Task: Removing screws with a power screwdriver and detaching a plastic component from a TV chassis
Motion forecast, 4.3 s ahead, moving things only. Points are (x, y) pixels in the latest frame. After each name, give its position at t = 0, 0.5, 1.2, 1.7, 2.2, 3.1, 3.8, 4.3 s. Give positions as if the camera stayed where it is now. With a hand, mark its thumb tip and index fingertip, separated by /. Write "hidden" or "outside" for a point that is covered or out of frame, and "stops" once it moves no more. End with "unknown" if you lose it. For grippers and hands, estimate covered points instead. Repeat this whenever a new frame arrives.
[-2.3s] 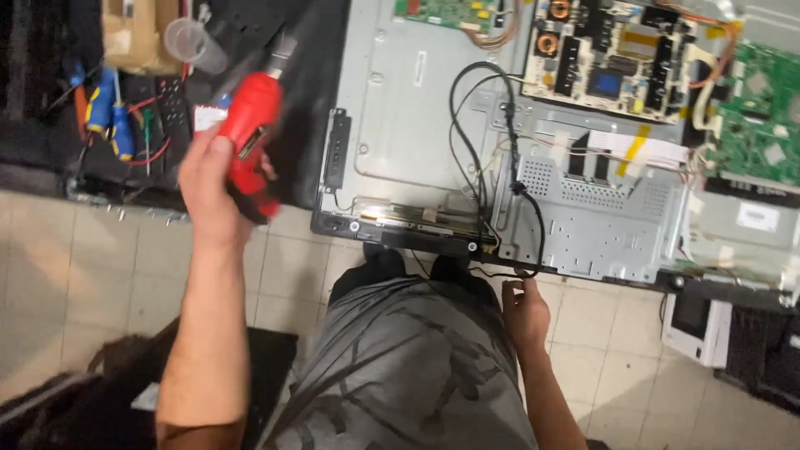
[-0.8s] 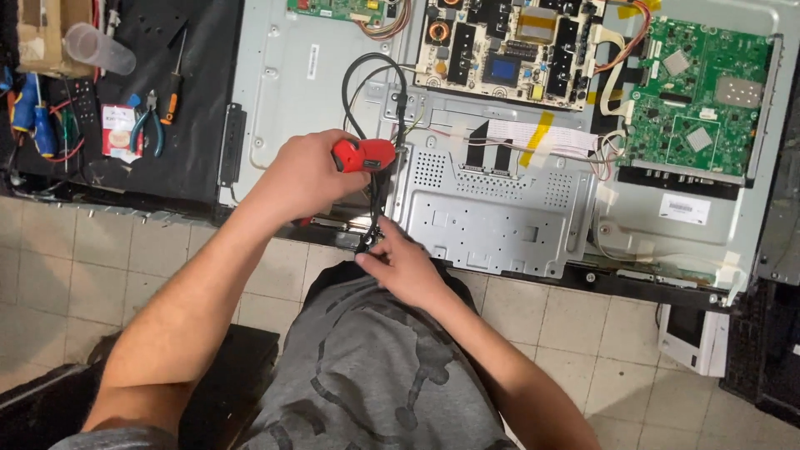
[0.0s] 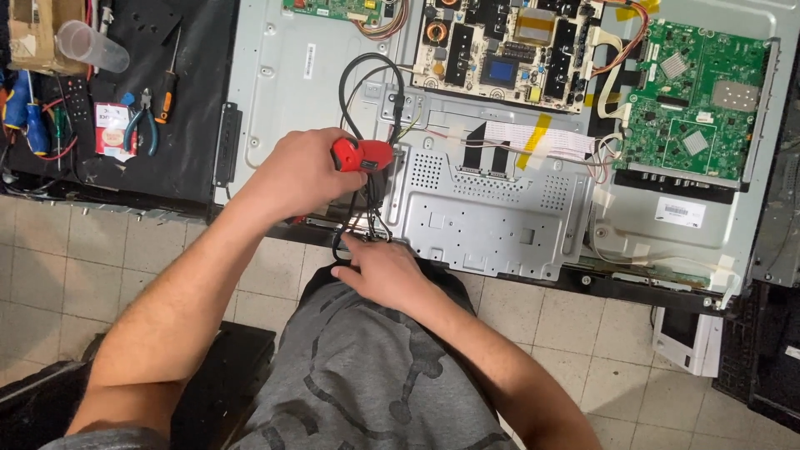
red power screwdriver: (359, 156) (397, 137) (407, 139) (367, 131) (376, 138) (378, 145) (371, 198) (377, 198)
black power cord: (375, 181) (356, 203) stops
left hand: (355, 187)/(346, 153) (399, 145)/(392, 143) (398, 174)/(394, 135) (404, 187)/(380, 174) (403, 152)/(383, 155) (406, 160)/(371, 161) (369, 214)/(340, 211) (375, 217)/(344, 216)
right hand: (340, 270)/(345, 236) (417, 161)/(418, 161) (407, 163)/(412, 160) (416, 177)/(422, 173) (418, 168)/(418, 170) (409, 158)/(414, 160) (410, 149)/(411, 146) (412, 150)/(413, 148)

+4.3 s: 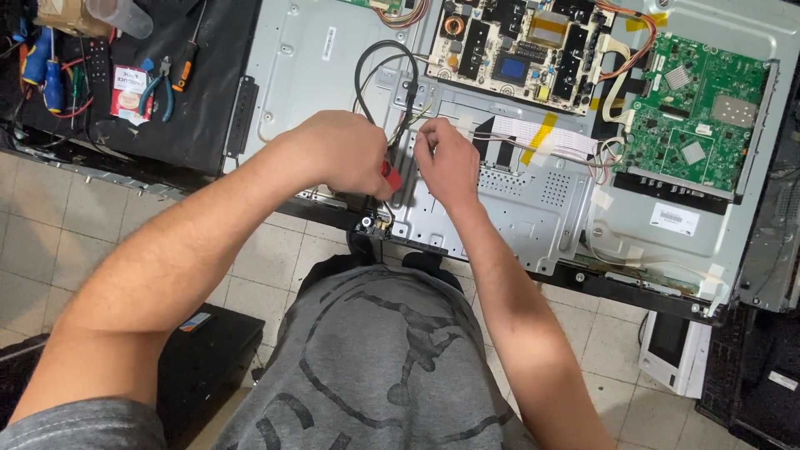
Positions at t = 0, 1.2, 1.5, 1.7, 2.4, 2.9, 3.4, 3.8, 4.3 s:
red power screwdriver: (386, 174) (355, 184) (358, 170) (354, 160) (356, 171) (361, 185) (388, 218) (387, 236) (389, 239)
left hand: (383, 192)/(353, 189) (400, 198)/(388, 196) (401, 197)/(394, 187) (398, 193)/(394, 182) (395, 203)/(384, 184) (397, 209)/(380, 193) (385, 247)/(360, 223) (383, 259)/(364, 236) (386, 260)/(363, 242)
right hand: (422, 136)/(424, 135) (407, 196)/(416, 202) (411, 197)/(422, 207) (409, 203)/(420, 210) (407, 197)/(417, 208) (404, 202)/(410, 205) (493, 186)/(496, 186) (465, 227)/(462, 223) (431, 235)/(427, 229)

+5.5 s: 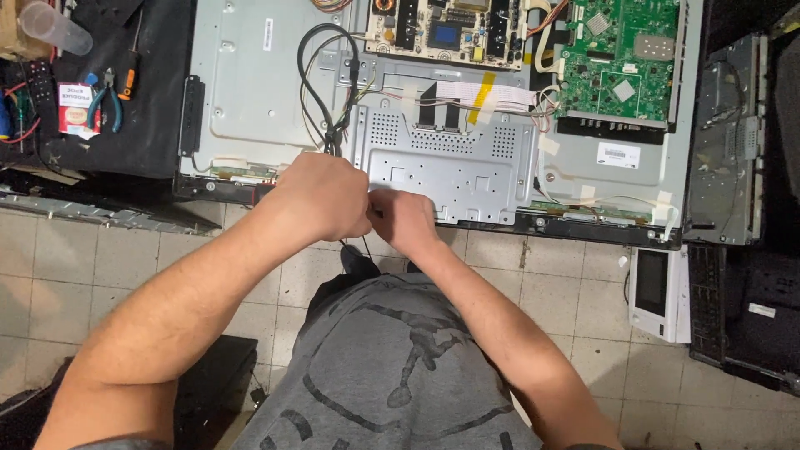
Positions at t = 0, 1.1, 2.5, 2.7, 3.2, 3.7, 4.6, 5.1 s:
red power screwdriver: (344, 204) hidden (525, 132) (551, 113) (549, 121) (544, 114) (512, 97) (514, 97)
left hand: (359, 210)/(339, 213) (367, 217)/(346, 204) (531, 155)/(490, 137) (554, 131)/(530, 129) (565, 128)/(551, 130) (549, 121)/(530, 121) (560, 120)/(549, 121) (562, 132)/(557, 122)
right hand: (371, 208)/(370, 211) (366, 213)/(378, 213) (536, 157)/(533, 141) (526, 161)/(527, 130) (530, 162)/(523, 133) (531, 160)/(523, 136) (523, 146)/(529, 167) (521, 141)/(535, 161)

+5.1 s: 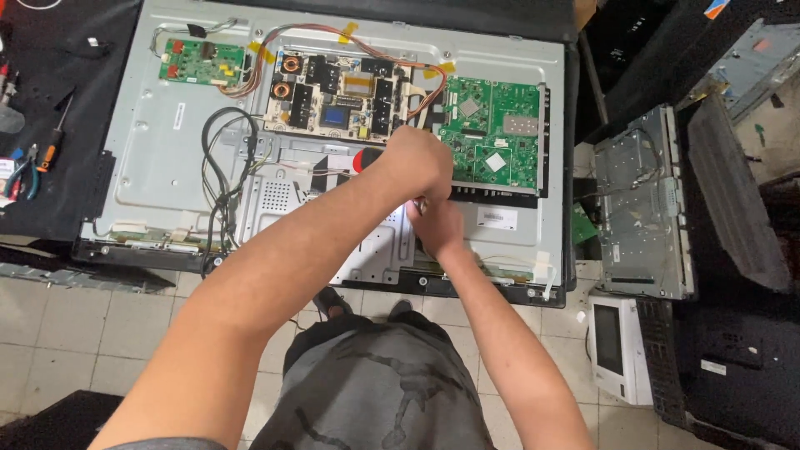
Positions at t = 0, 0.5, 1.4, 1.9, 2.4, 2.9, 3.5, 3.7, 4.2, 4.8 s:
red power screwdriver: (381, 166) (370, 166) (402, 231) (402, 235) (368, 213) (371, 216) (366, 219) stops
left hand: (426, 196)/(424, 187) (424, 198)/(418, 184) (395, 244)/(385, 232) (401, 243)/(389, 234) (412, 238)/(404, 224) (418, 240)/(416, 232) (417, 236)/(414, 231) (417, 238)/(414, 231) (416, 237)/(413, 231) (411, 246)/(410, 232)
right hand: (409, 203)/(422, 221) (407, 203)/(423, 224) (436, 197)/(437, 194) (422, 234)/(410, 227) (410, 246)/(421, 261) stops

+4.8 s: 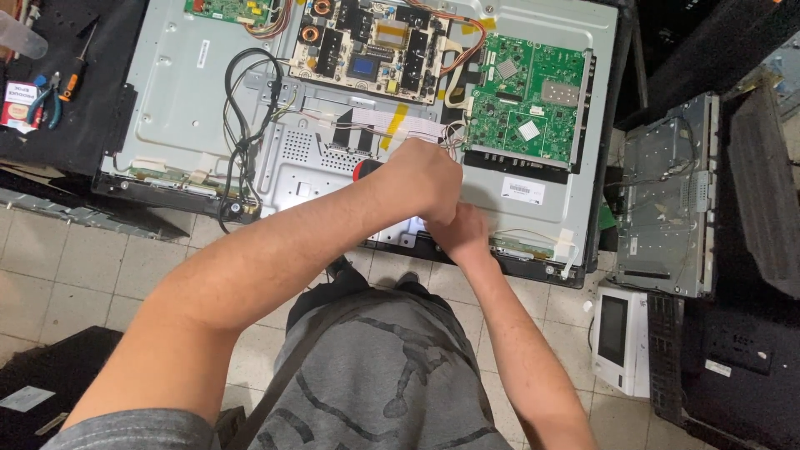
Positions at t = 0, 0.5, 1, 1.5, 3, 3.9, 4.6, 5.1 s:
red power screwdriver: (388, 177) (372, 196) (392, 238) (395, 237) (361, 238) (354, 238) (346, 247) (316, 293)
left hand: (433, 210)/(433, 196) (416, 218)/(405, 205) (383, 258)/(369, 246) (384, 255)/(368, 244) (415, 251)/(399, 256) (411, 247)/(395, 254) (400, 248)/(387, 254) (321, 313)/(307, 297)
right hand: (435, 210)/(438, 228) (430, 210)/(434, 218) (457, 196)/(455, 195) (428, 229)/(424, 218) (416, 252)/(428, 265) (415, 253)/(427, 266) (415, 251)/(433, 258) (421, 242)/(419, 240)

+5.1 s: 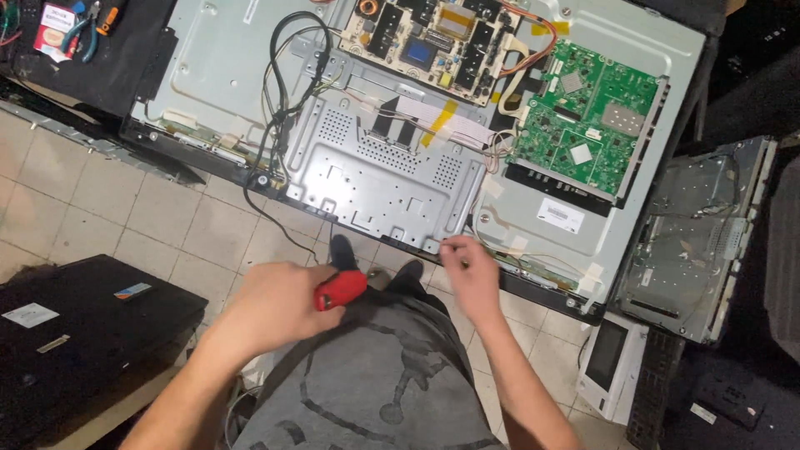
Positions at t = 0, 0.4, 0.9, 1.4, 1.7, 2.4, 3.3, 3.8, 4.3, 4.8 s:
red power screwdriver: (338, 290) (253, 241) (144, 140) (124, 114) (127, 77) (107, 74) stops
perforated gray metal cover plate: (381, 185) (381, 185) (381, 189) (381, 178) (402, 188) (377, 173) (395, 193) (103, 23) outside outside
left hand: (339, 311)/(326, 288) (255, 266)/(251, 234) (150, 160)/(149, 131) (131, 134)/(132, 106) (145, 99)/(116, 61) (281, 158)/(289, 144) (293, 104)/(290, 120) outside outside outside
right hand: (446, 248)/(445, 245) (442, 225)/(438, 250) (376, 236)/(362, 252) (395, 211)/(379, 226) (460, 218)/(470, 229) (462, 206)/(479, 221) (496, 214)/(491, 223) (458, 155)/(467, 164) (190, 58)/(176, 88) (84, 7)/(98, 31)

